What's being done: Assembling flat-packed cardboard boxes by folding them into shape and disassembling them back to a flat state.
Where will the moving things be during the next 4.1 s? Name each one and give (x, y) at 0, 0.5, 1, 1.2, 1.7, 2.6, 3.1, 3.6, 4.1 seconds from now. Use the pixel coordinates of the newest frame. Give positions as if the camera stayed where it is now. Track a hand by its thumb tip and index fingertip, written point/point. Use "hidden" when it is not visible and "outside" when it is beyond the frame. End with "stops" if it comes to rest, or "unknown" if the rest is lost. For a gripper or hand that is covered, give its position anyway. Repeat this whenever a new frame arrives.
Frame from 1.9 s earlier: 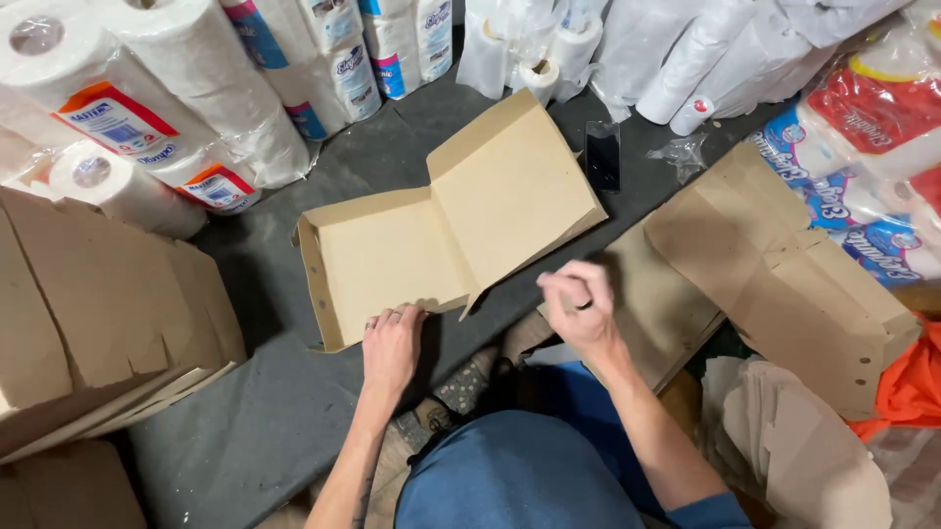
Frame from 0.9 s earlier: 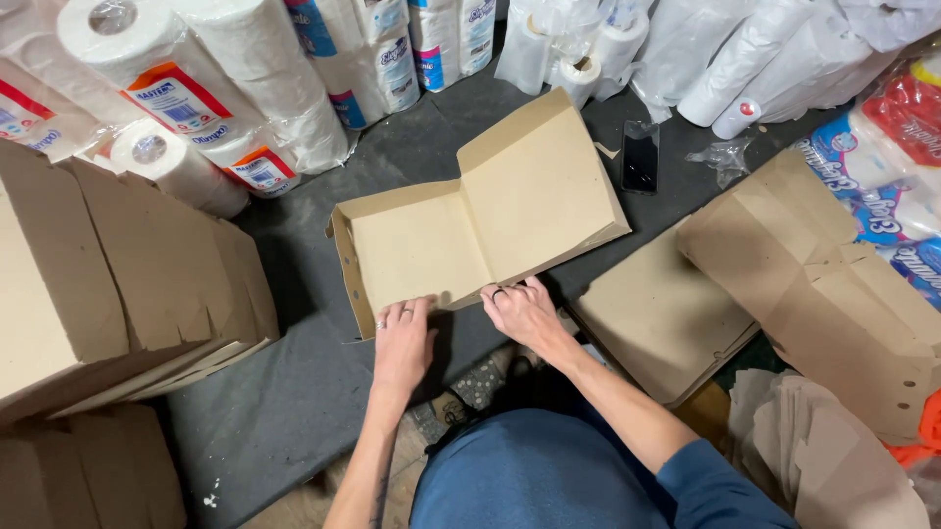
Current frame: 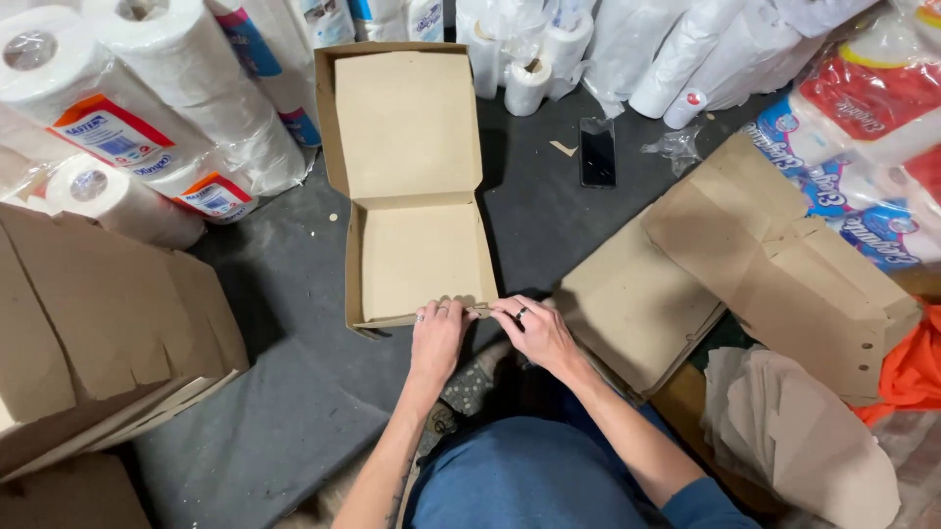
brown cardboard pizza box: (415, 198) (412, 196) (409, 199) (409, 200) (411, 198) (403, 199) (408, 256) (418, 258) (407, 266)
left hand: (478, 316)/(459, 316) (447, 339)/(436, 306) (359, 341)/(358, 339) (348, 333)/(348, 331) (365, 326)/(354, 329) (364, 349)/(379, 331) (306, 321)/(345, 316) (350, 316)/(345, 318) (362, 322)/(352, 327)
right hand: (493, 313)/(490, 307) (477, 314)/(472, 317) (477, 315)/(467, 314) (473, 318)/(465, 314) (473, 318)/(466, 312) (446, 202)/(470, 163) (510, 258)/(484, 290) (486, 288)/(492, 299) (476, 302)/(484, 305)

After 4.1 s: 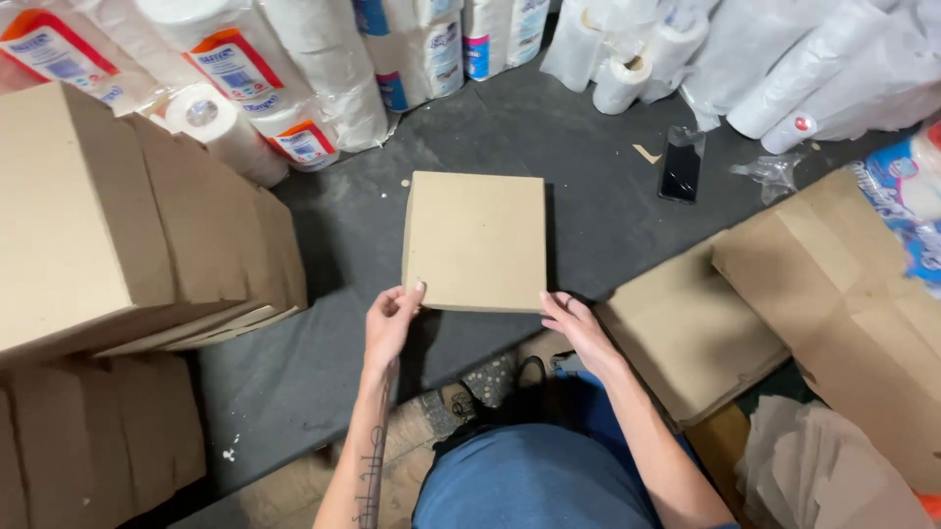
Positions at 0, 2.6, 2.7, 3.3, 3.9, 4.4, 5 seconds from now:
brown cardboard pizza box: (845, 301) (918, 250) (870, 211) (482, 236) (480, 242) stops
right hand: (537, 289)/(540, 295) outside/(919, 272) (888, 238)/(836, 237) (439, 296)/(438, 305) (528, 314)/(527, 311) (534, 293)/(529, 296) (536, 297)/(531, 299)

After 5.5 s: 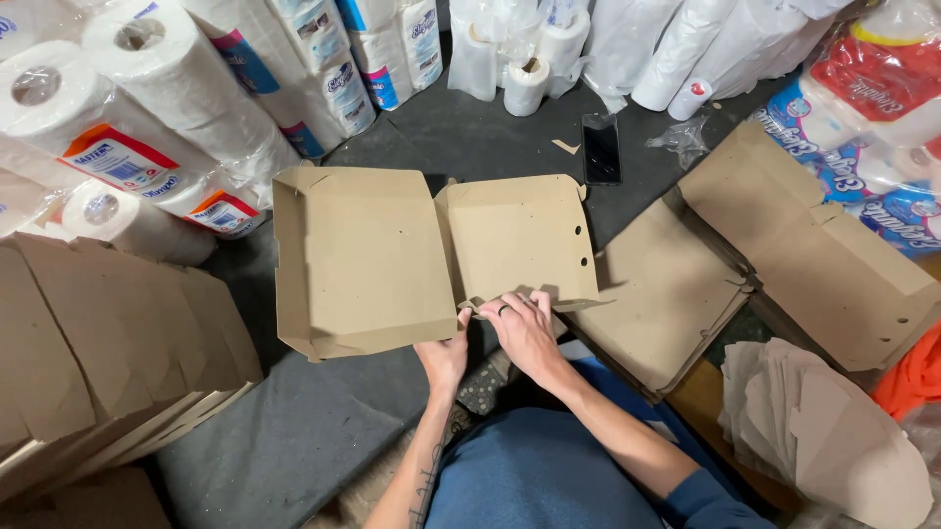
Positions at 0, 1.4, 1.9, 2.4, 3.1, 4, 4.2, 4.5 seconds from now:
brown cardboard pizza box: (441, 257) (470, 240) (480, 238) (479, 235) (492, 240) (433, 281) (430, 264) (420, 247)
left hand: (468, 311)/(436, 305) (377, 344)/(374, 340) (364, 357)/(360, 349) (394, 329)/(392, 298) (458, 373)/(445, 374) (428, 374)/(428, 358) (450, 348)/(448, 331) (459, 317)/(447, 305)
right hand: (481, 314)/(483, 311) (443, 320)/(452, 324) (443, 309)/(446, 313) (441, 311)/(447, 320) (476, 346)/(507, 322) (540, 293)/(523, 256) (529, 303)/(528, 273) (526, 329)/(530, 306)

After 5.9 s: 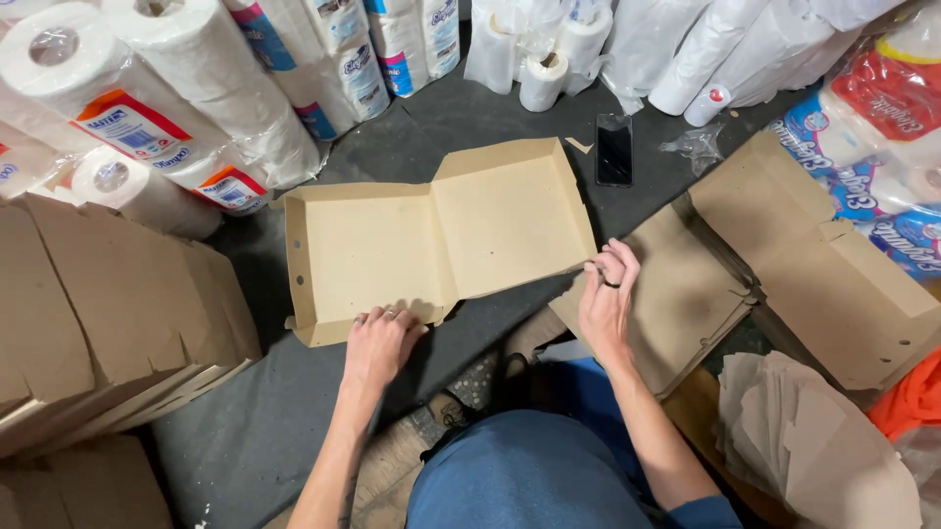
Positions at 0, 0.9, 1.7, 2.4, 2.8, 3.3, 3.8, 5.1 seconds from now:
brown cardboard pizza box: (441, 238) (432, 236) (434, 221) (431, 201) (434, 200) (431, 199) stops
left hand: (420, 331)/(409, 324) (416, 304)/(421, 301) (372, 366)/(381, 347) (467, 326)/(468, 312) (445, 337)/(441, 305) (340, 339)/(344, 322) (348, 314)/(340, 313) (370, 322)/(373, 321)
right hand: (589, 265)/(593, 265) (446, 300)/(448, 296) (475, 287)/(477, 287) (487, 322)/(486, 309) (478, 321)/(478, 320) (464, 319)/(470, 319) (465, 321)/(470, 324) (473, 188)/(500, 169)

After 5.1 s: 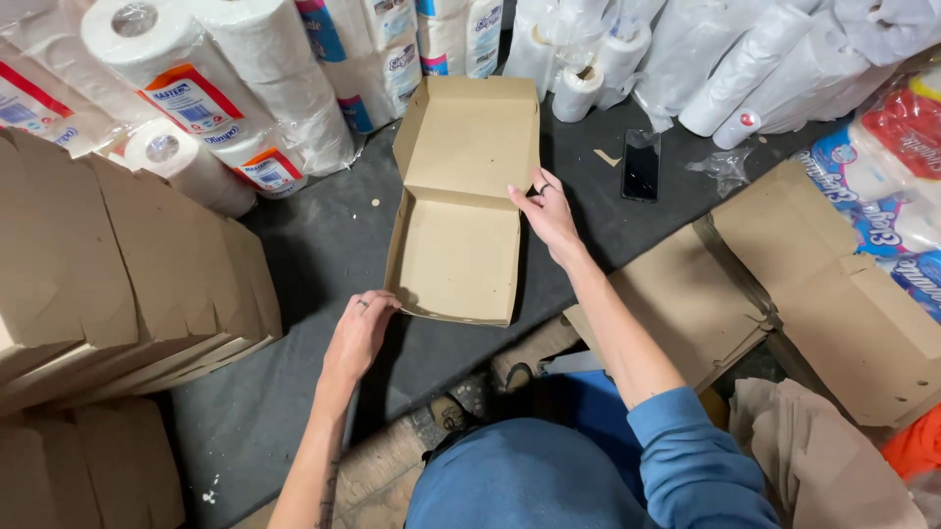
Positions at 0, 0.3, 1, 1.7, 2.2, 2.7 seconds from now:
brown cardboard pizza box: (463, 201) (466, 202) (457, 252) (461, 255) (427, 271) outside
left hand: (394, 308)/(397, 308) (398, 307)/(403, 303) (377, 277)/(380, 287) (407, 288)/(397, 292) (396, 349)/(358, 312) outside
right hand: (507, 186)/(533, 171) (529, 236)/(540, 214) (507, 288)/(524, 297) (497, 304)/(516, 300) (487, 352)/(499, 294) (465, 356)/(469, 296)

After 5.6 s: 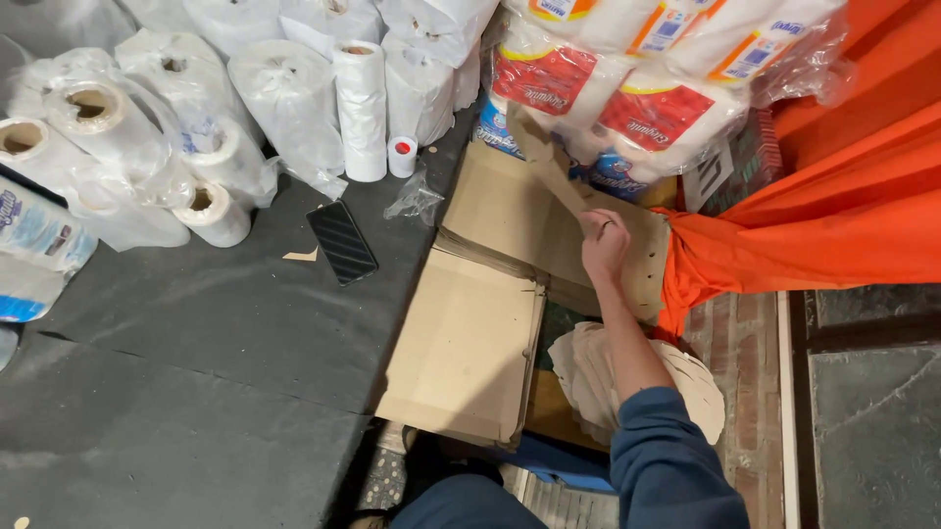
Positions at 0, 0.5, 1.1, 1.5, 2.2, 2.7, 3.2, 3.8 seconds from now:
brown cardboard pizza box: (581, 198) (632, 170) (585, 171) outside outside outside outside outside
right hand: (596, 227)/(580, 221) (676, 194)/(657, 201) (621, 189)/(596, 219) (184, 520)/(198, 520) outside (251, 500)/(258, 495) (246, 505)/(245, 501) (247, 513)/(240, 497)

